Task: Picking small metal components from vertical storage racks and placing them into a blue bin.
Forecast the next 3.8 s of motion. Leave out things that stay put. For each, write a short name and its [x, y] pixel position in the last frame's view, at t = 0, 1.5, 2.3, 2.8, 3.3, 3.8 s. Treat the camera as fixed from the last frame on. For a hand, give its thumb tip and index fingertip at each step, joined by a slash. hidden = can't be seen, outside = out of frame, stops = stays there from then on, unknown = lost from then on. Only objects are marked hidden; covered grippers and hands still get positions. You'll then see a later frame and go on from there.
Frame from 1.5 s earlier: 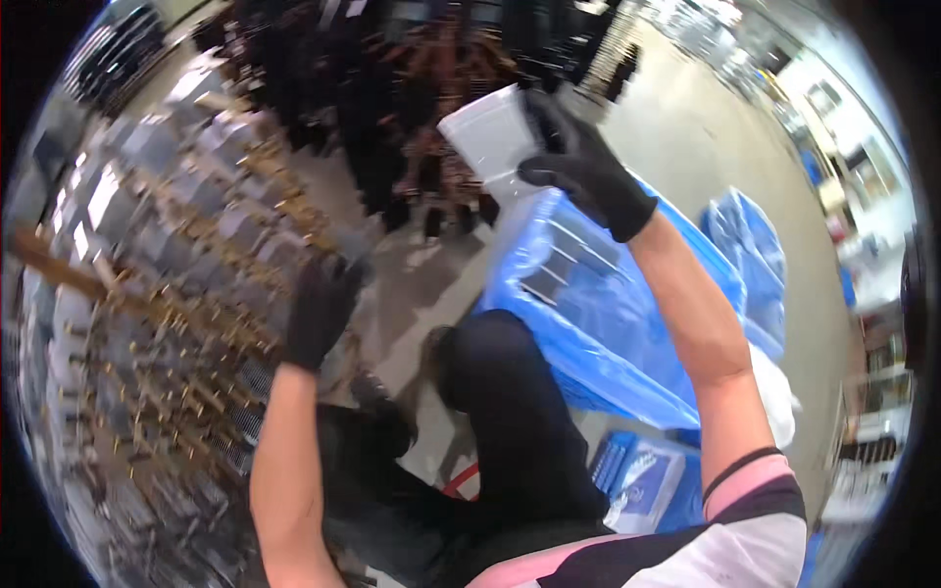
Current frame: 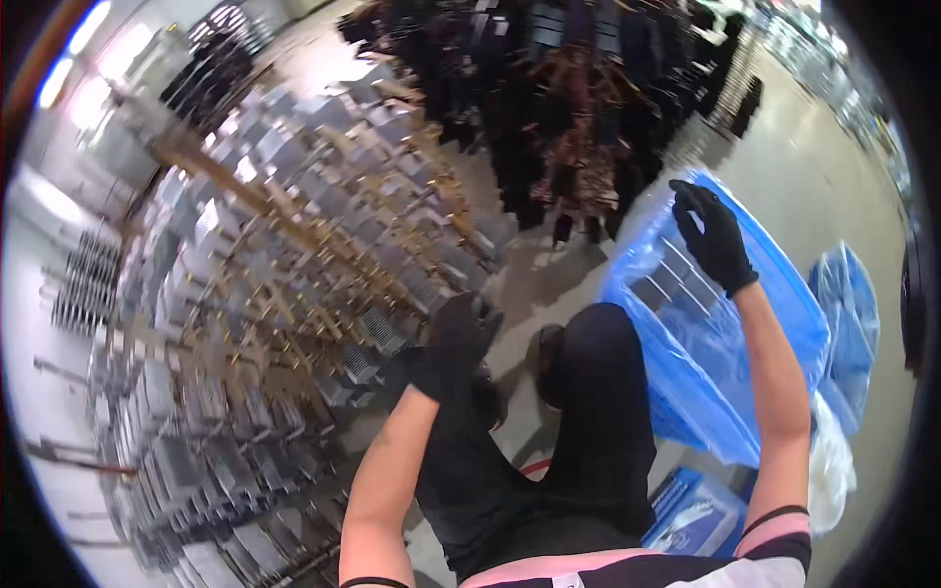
silver finned heat sink: hidden [344, 383] [378, 379] [731, 268] [689, 289] hidden
left hand: [491, 318]/[480, 302] [345, 386]/[342, 387] [390, 414]/[368, 400] [422, 366]/[394, 341] [426, 363]/[397, 340] [368, 403]/[349, 386]
right hand: [678, 213]/[674, 188] [483, 319]/[470, 297] [441, 415]/[434, 338] [719, 287]/[731, 242] [670, 316]/[673, 287] [728, 256]/[724, 229]

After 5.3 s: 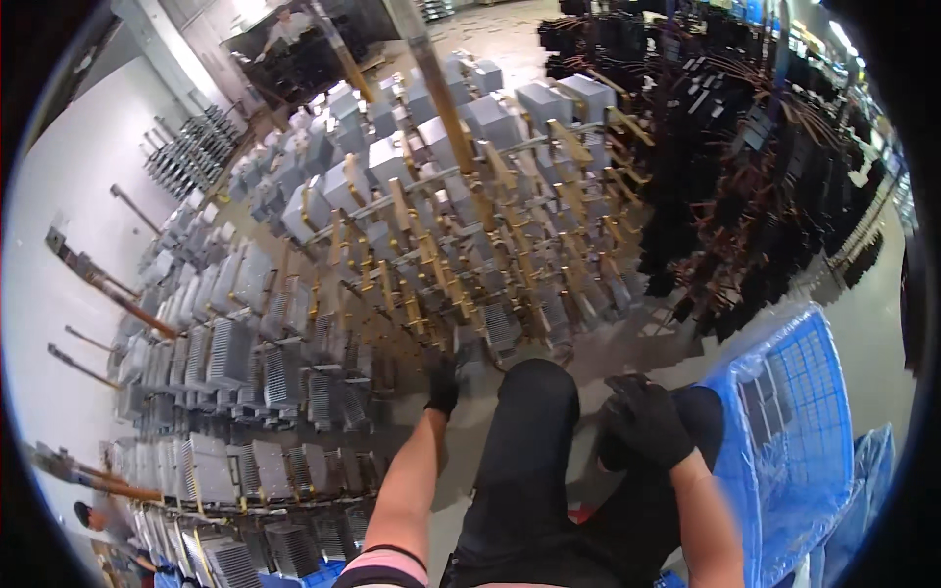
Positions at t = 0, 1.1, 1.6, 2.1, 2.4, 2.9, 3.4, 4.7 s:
silver finned heat sink: [466, 353] [813, 404] [730, 427] [731, 420] hidden hidden hidden hidden
silver finned heat sink: [500, 326] [500, 326] [500, 326] [500, 326] [500, 326] [497, 325] [498, 322] [743, 349]
left hand: [455, 361]/[448, 349] [587, 374]/[577, 337] [589, 368]/[585, 340] [515, 348]/[495, 324] [445, 397]/[448, 393] [484, 344]/[478, 344] [500, 327]/[488, 330] [675, 416]/[684, 384]
right hand: [609, 408]/[610, 381] [813, 428]/[838, 400] [720, 446]/[734, 418] [724, 435]/[736, 410] [797, 395]/[804, 370] [603, 403]/[603, 374] [604, 403]/[606, 373] [744, 401]/[785, 342]

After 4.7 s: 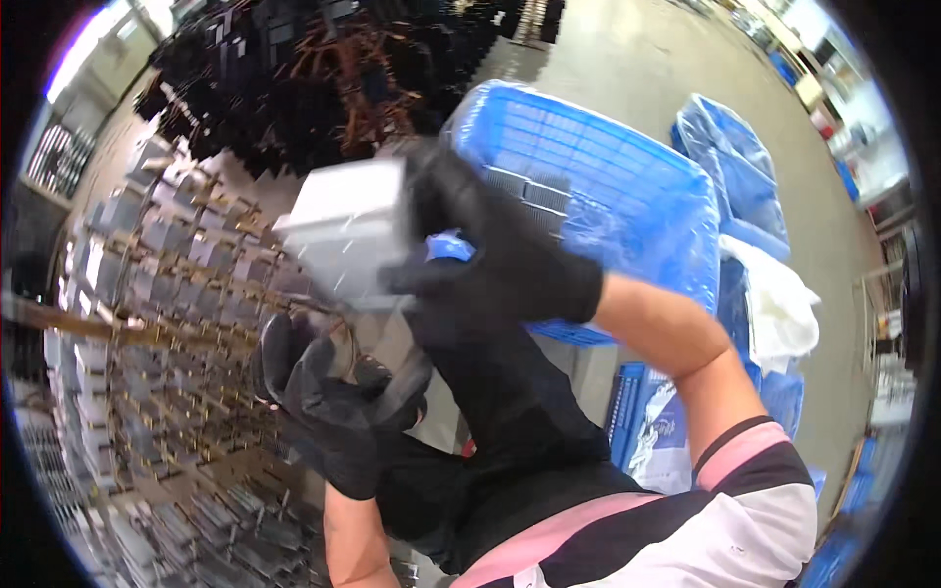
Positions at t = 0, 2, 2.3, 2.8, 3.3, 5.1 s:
silver finned heat sink: [353, 232] hidden hidden hidden hidden [521, 265]
silver finned heat sink: hidden [282, 323] [286, 322] [286, 323] [298, 327] [581, 194]
left hand: [363, 353]/[311, 339] [305, 330]/[297, 340] [310, 314]/[295, 331] [304, 325]/[289, 335] [288, 379]/[280, 368] [267, 384]/[251, 376]
right hand: [392, 280]/[385, 175] [337, 347]/[319, 325] [340, 355]/[322, 339] [329, 359]/[310, 340] [312, 352]/[292, 321] [587, 200]/[584, 174]

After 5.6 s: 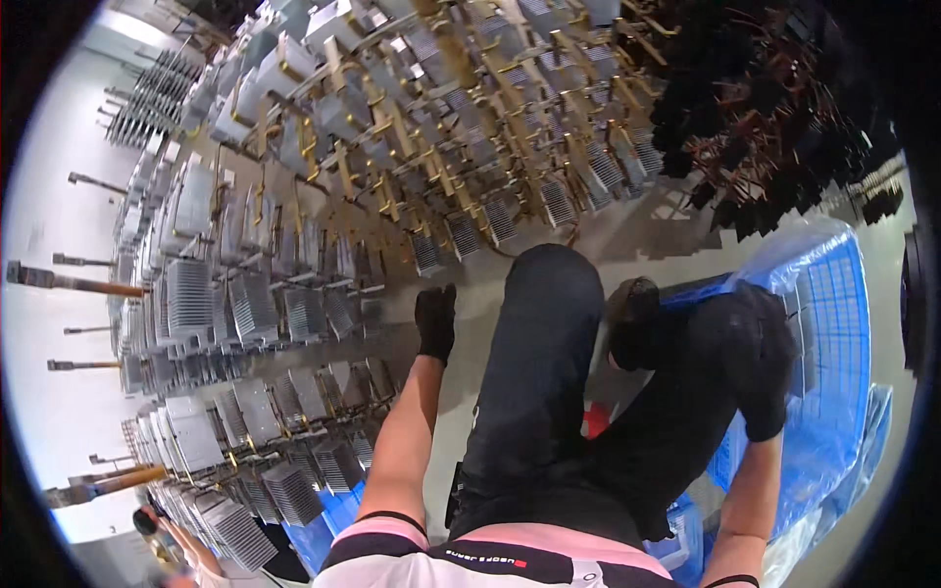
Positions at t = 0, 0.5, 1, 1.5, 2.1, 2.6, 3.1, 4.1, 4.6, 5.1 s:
silver finned heat sink: [426, 253] [439, 256] [449, 253] [432, 278] [576, 285] [833, 368] [793, 372] [802, 382] stops
silver finned heat sink: [606, 169] [606, 169] [606, 169] [606, 169] [606, 169] [606, 169] [606, 169] [605, 179] [589, 169] [644, 205]
left hand: [453, 294]/[445, 287] [441, 260]/[435, 260] [453, 260]/[438, 262] [431, 286]/[419, 272] [533, 326]/[520, 282] [627, 290]/[625, 242] [579, 258]/[575, 217] [596, 204]/[588, 186] [587, 185]/[579, 179] [609, 229]/[618, 194]
right hand: [737, 323]/[742, 294] [653, 299]/[649, 272] [651, 295]/[653, 266] [642, 299]/[645, 264] [593, 384]/[637, 270] [817, 387]/[842, 366] [784, 386]/[795, 368] [655, 326]/[671, 290] [640, 332]/[653, 287] [701, 311]/[746, 267]

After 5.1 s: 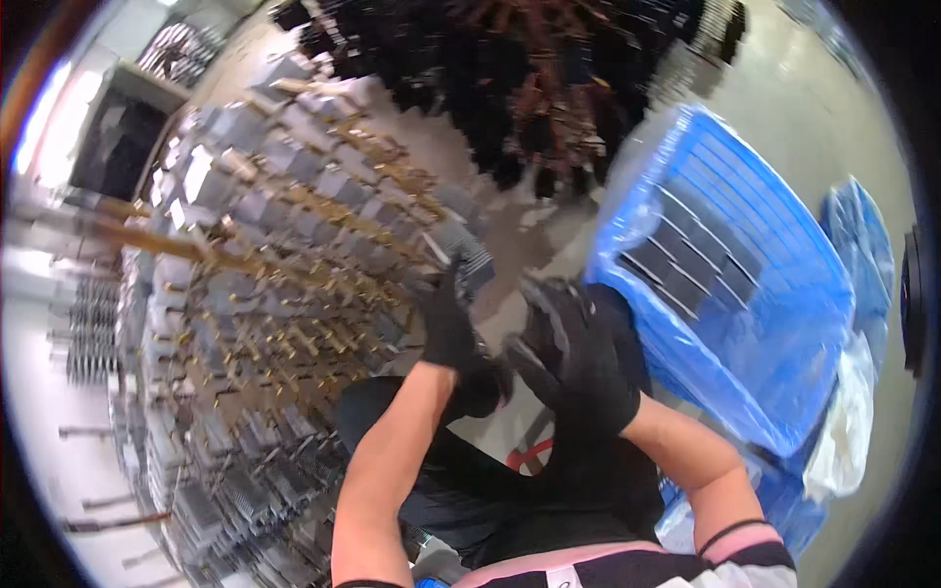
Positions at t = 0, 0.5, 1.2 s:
silver finned heat sink: [463, 259] [717, 233] [719, 294]
left hand: [459, 290]/[445, 259] [621, 319]/[607, 272] [488, 310]/[468, 292]
right hand: [513, 348]/[529, 282] [713, 287]/[745, 225] [715, 310]/[716, 281]

